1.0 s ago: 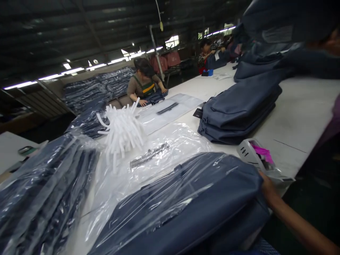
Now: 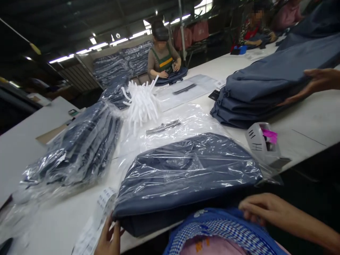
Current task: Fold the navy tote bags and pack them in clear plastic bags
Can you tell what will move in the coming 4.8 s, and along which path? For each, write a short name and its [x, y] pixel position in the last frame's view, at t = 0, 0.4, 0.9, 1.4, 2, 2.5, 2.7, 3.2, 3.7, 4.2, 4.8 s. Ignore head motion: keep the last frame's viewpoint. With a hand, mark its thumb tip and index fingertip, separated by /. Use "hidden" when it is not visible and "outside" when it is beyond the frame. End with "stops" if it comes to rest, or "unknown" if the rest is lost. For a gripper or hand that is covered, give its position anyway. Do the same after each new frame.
navy tote bag: [187, 178] [188, 176] [183, 168] [177, 158] [176, 157] [169, 154] [177, 150] [178, 154] [178, 154] [176, 156] [179, 153]
clear plastic bag: [187, 169] [190, 166] [184, 166] [176, 164] [177, 161] [176, 162] [181, 167] [185, 168] [185, 168] [183, 168] [185, 165]
right hand: [241, 202]/[240, 215] [176, 222]/[167, 213] unknown

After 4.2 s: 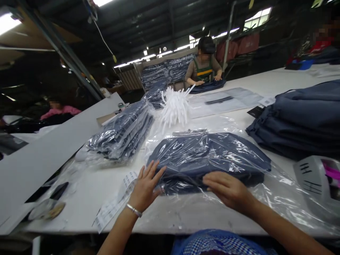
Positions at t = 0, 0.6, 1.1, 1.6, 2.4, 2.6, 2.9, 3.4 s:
navy tote bag: [207, 161] [205, 160] [203, 163] [204, 161] [200, 154] [202, 156] [202, 159] [202, 159]
clear plastic bag: [208, 176] [208, 175] [205, 177] [205, 176] [201, 167] [203, 169] [204, 171] [204, 175]
left hand: [160, 184]/[165, 166] [165, 197]/[172, 182] [158, 193]/[167, 179] [162, 165]/[164, 164] [170, 175]/[169, 163] [170, 183]/[169, 169] [172, 181]/[170, 169] [201, 195]/[204, 193]
right hand: [210, 188]/[202, 182] [221, 187]/[214, 174] [239, 188]/[226, 175] [192, 165]/[190, 154] [226, 158]/[222, 149] [224, 206]/[216, 187] [219, 204]/[212, 201] [222, 196]/[216, 184]

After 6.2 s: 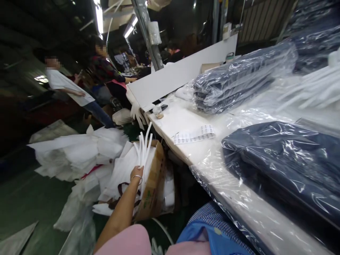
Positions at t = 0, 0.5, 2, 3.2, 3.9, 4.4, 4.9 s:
clear plastic bag: [282, 188] [282, 188] outside outside outside [335, 226] outside
white foam strip: [141, 156] [135, 153] hidden [299, 208] hidden hidden hidden
left hand: [145, 164]/[142, 163] [140, 164]/[137, 163] outside unknown

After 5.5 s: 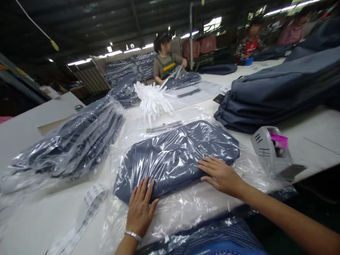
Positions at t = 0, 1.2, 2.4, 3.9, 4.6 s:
navy tote bag: [178, 157] [178, 157] [178, 157] [187, 153] [187, 150]
clear plastic bag: [183, 176] [177, 175] [181, 176] [189, 154] [191, 152]
left hand: [156, 198]/[154, 181] [151, 191]/[147, 174] [147, 196]/[154, 183] [126, 185]/[125, 188] [126, 176]/[125, 184]
right hand: [203, 176]/[197, 165] [221, 183]/[213, 169] [229, 214]/[216, 210] [189, 153]/[190, 154] [190, 152]/[192, 154]

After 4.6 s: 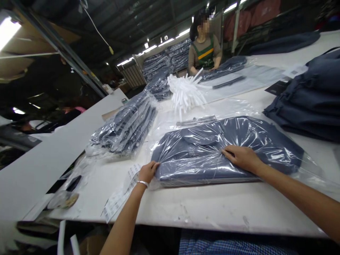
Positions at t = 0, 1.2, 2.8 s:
navy tote bag: [223, 150] [199, 155] [199, 155]
clear plastic bag: [225, 152] [197, 155] [191, 156]
left hand: [158, 163]/[157, 169] [187, 170]/[187, 159] [181, 173]/[189, 168]
right hand: [224, 153]/[227, 155] [223, 152]/[230, 149] [302, 127]/[300, 127]

